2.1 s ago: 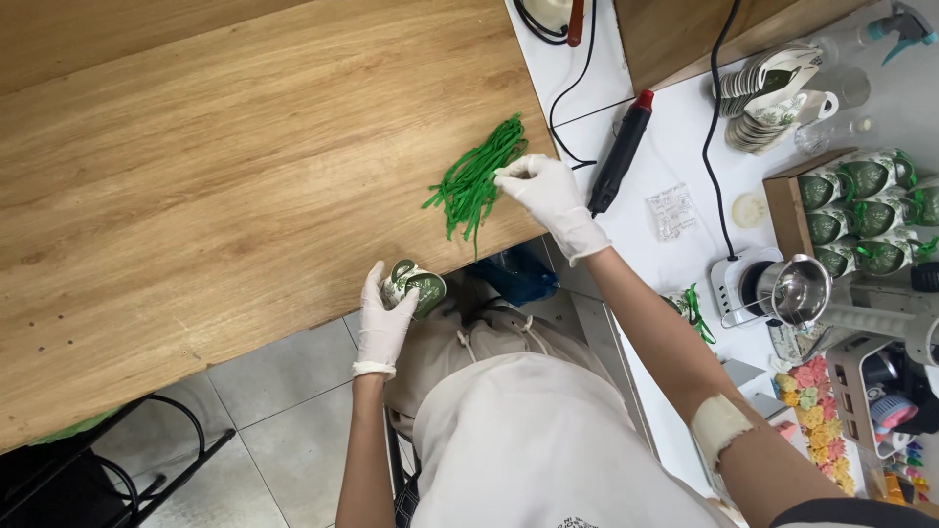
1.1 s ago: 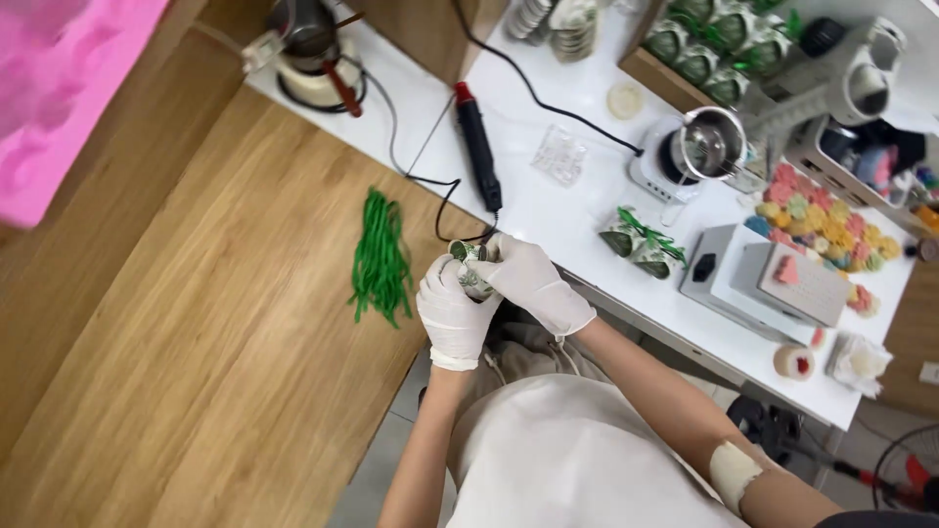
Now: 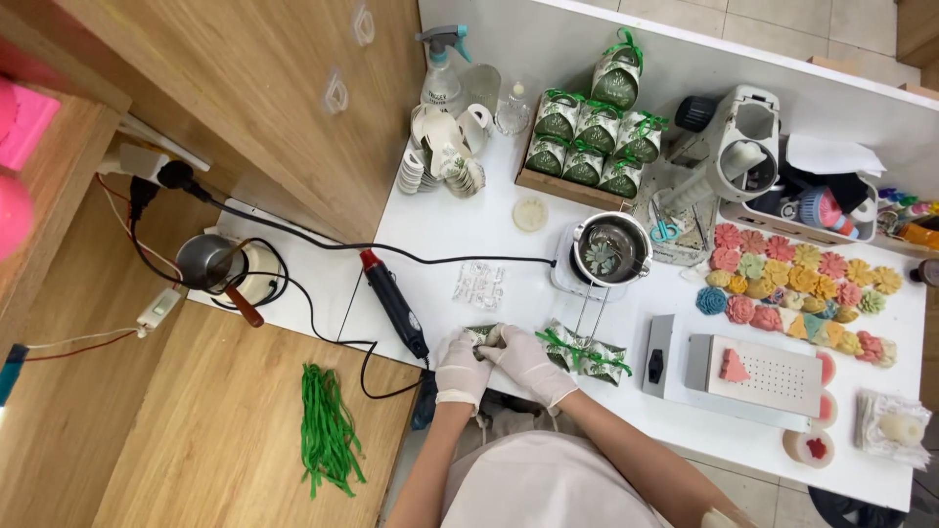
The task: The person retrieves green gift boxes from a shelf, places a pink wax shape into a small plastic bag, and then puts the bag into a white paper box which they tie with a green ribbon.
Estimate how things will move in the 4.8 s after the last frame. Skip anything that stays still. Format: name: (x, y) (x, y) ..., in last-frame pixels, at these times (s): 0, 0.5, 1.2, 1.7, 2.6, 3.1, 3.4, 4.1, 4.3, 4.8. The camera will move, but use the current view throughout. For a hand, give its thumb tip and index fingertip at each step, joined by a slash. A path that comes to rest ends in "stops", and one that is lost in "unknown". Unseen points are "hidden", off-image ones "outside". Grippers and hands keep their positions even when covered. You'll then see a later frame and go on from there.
left hand: (487, 357)/(471, 341) (494, 357)/(479, 345) (468, 358)/(470, 341) (464, 354)/(475, 348) (474, 360)/(459, 348) (473, 359)/(465, 350) (471, 367)/(466, 352) (469, 366)/(465, 362) (471, 356)/(469, 360) (471, 363)/(457, 345)
right hand: (482, 351)/(492, 347) (486, 350)/(484, 326) (487, 359)/(495, 350) (501, 355)/(486, 339) (486, 348)/(483, 341) (480, 346)/(483, 342) (481, 347)/(474, 332) (479, 358)/(470, 345) (478, 354)/(471, 343) (487, 345)/(500, 337)

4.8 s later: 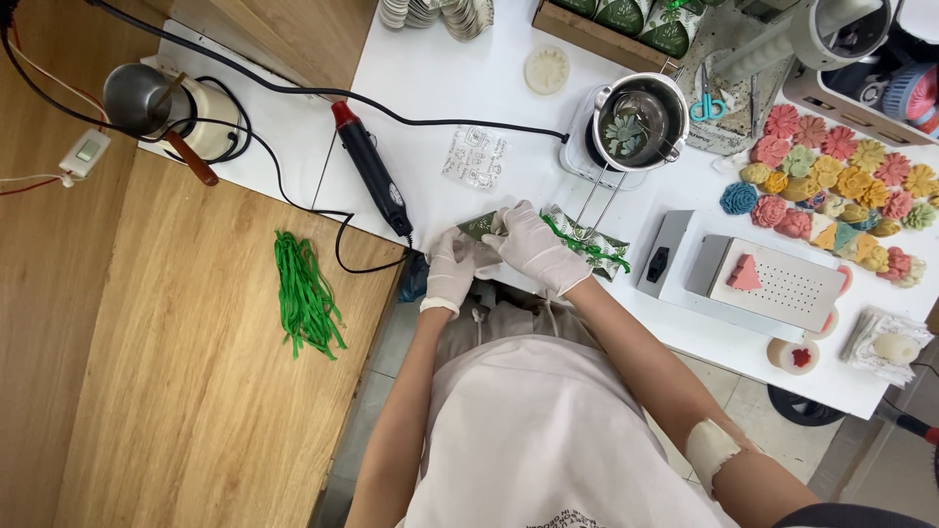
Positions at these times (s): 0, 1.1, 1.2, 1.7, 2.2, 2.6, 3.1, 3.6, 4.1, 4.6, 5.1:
green and white paper gift box: (481, 233) (502, 219) (512, 186) outside outside outside outside outside stops
printed clear plastic bag: hidden (461, 238) (437, 233) outside outside outside outside (520, 101) (511, 196) (543, 243) (533, 256)
small orange wax shape: hidden hidden hidden outside outside outside outside (501, 112) (509, 177) (516, 242) hidden
left hand: (468, 253)/(454, 232) (478, 243)/(462, 223) (456, 243)/(452, 223) (466, 4)/outside outside (499, 1)/outside (493, 23)/(472, 12) (485, 133)/(483, 89) (505, 193)/(506, 175) (505, 232)/(521, 218) (527, 266)/(528, 223)
right hand: (485, 239)/(500, 230) (551, 183)/(529, 161) (583, 136)/(560, 103) outside outside outside outside (534, 82)/(523, 63) (524, 241)/(532, 211) (582, 256)/(575, 237) (571, 262)/(580, 245)

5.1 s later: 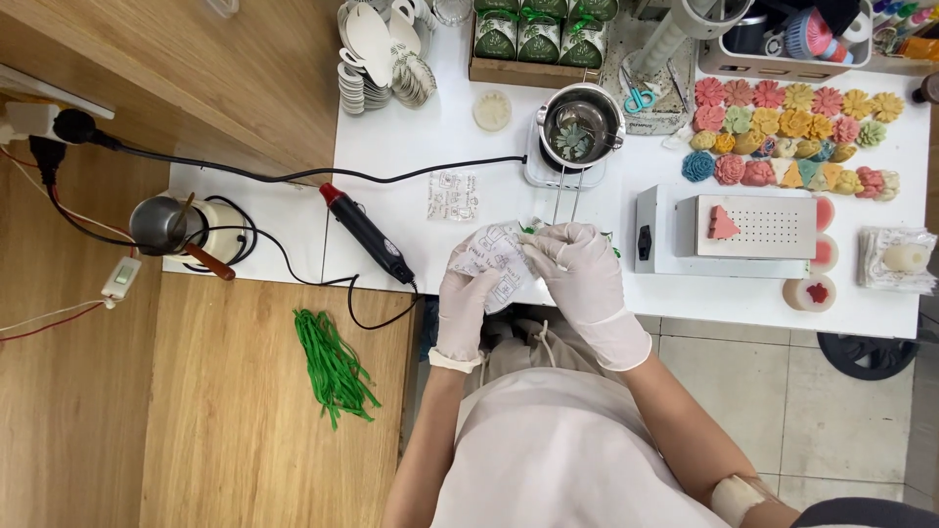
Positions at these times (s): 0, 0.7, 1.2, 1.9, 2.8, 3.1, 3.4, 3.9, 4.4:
printed clear plastic bag: (494, 261) (503, 281) (523, 289) (482, 330) (637, 290) (646, 241) (588, 264) (569, 279) (518, 303)
small orange wax shape: hidden hidden (489, 283) (460, 321) (590, 294) (684, 260) (766, 246) (692, 207) (580, 118)
left hand: (494, 273)/(485, 237) (467, 254)/(495, 234) (466, 271)/(478, 233) (437, 329)/(429, 285) (614, 289)/(594, 235) (615, 250)/(596, 205) (561, 268)/(541, 237) (544, 289)/(525, 259) (490, 319)/(470, 292)
right hand: (525, 255)/(529, 238) (527, 309)/(523, 302) (559, 296)/(578, 303) (514, 354)/(505, 341) (618, 317)/(613, 280) (734, 276)/(710, 258) (868, 243)/(808, 227) (744, 213)/(737, 189) (602, 122)/(603, 110)

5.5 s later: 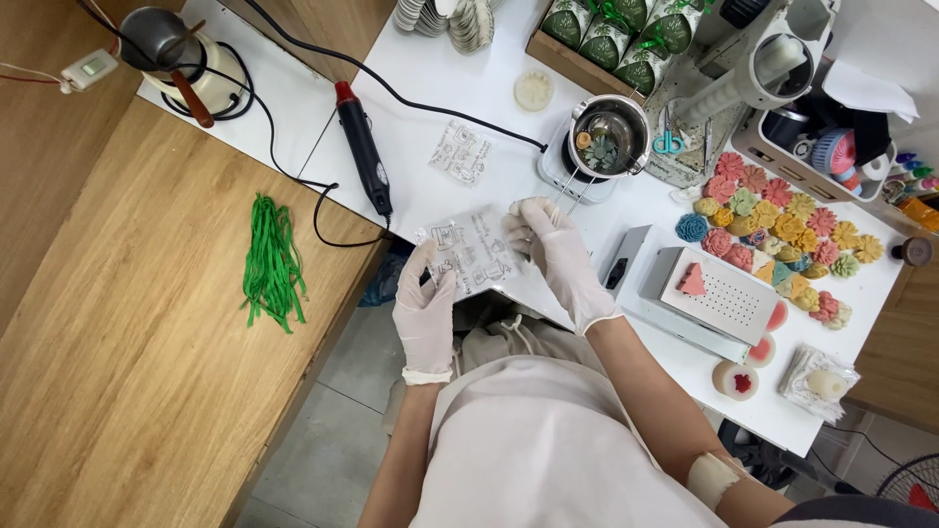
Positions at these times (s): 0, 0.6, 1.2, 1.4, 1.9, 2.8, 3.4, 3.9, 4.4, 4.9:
green and white paper gift box: (534, 241) (534, 241) (534, 241) (534, 241) (534, 241) (534, 241) (534, 241) (534, 241) (534, 248) (442, 257)
printed clear plastic bag: (472, 251) (471, 258) (480, 261) (492, 300) (482, 282) (450, 210) (484, 151) (481, 161) (477, 154) (477, 154)
green ribbon: (534, 237) (534, 237) (534, 237) (534, 237) (534, 237) (534, 237) (534, 237) (534, 237) (534, 248) (444, 222)
left hand: (449, 276)/(429, 244) (448, 281)/(431, 248) (453, 279)/(423, 245) (459, 258)/(416, 206) (465, 265)/(459, 231) (334, 250)/(333, 248) (329, 259)/(333, 262) (454, 248)/(447, 219) (518, 249)/(532, 206) (435, 251)/(429, 224)
right hand: (521, 208)/(513, 215) (524, 223)/(516, 235) (522, 215)/(522, 234) (515, 233)/(519, 245) (501, 262)/(495, 240) (445, 205)/(448, 220) (478, 133)/(480, 144) (495, 147)/(504, 147) (528, 251)/(551, 252) (492, 156)/(489, 173)

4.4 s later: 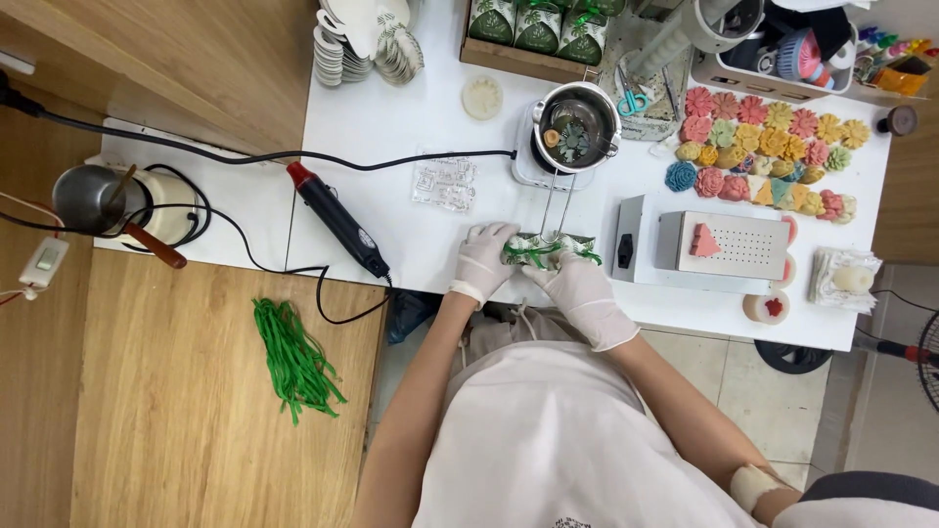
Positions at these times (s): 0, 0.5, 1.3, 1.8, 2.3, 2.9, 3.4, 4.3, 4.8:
green and white paper gift box: (528, 251) (442, 291) (403, 258) (337, 312) (308, 480) outside (305, 501) (466, 262) (486, 213)
green ribbon: (528, 252) (434, 263) (394, 238) (319, 305) (244, 350) (260, 443) hidden hidden hidden
left hand: (517, 265)/(516, 220) (440, 299)/(424, 273) (402, 275)/(373, 244) (334, 355)/(284, 330) (275, 521)/(259, 520) outside outside (487, 291)/(450, 276) (484, 232)/(475, 220)
right hand: (529, 270)/(550, 260) (470, 203)/(470, 216) (391, 262)/(397, 252) (308, 344)/(318, 336) (219, 387)/(233, 371) (236, 479)/(244, 463) (208, 403)/(208, 384) (477, 277)/(467, 260) (490, 229)/(488, 222)

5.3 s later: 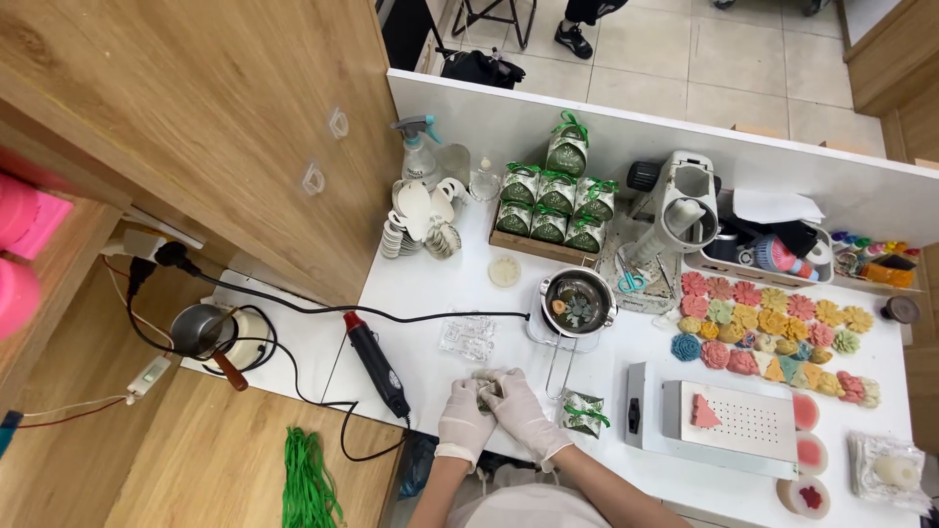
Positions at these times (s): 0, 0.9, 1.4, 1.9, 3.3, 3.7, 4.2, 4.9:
green and white paper gift box: (487, 387) (488, 402) (490, 405) (490, 417) (470, 325) (415, 197) (408, 206) (454, 224)
clear bag with pink wax shape: hidden hidden hidden hidden (400, 441) (421, 457) (407, 411) (516, 398)
left hand: (491, 407)/(480, 386) (516, 449)/(521, 456) (485, 423)/(479, 404) (482, 433)/(477, 425) (393, 470)/(405, 409) (412, 478)/(417, 424) (436, 427)/(395, 383) (529, 418)/(520, 382)
right hand: (484, 393)/(485, 386) (497, 408)/(499, 403) (492, 410)/(495, 406) (489, 420)/(481, 403) (516, 305)/(512, 286) (457, 173)/(451, 162) (426, 203)/(434, 181) (533, 410)/(530, 371)

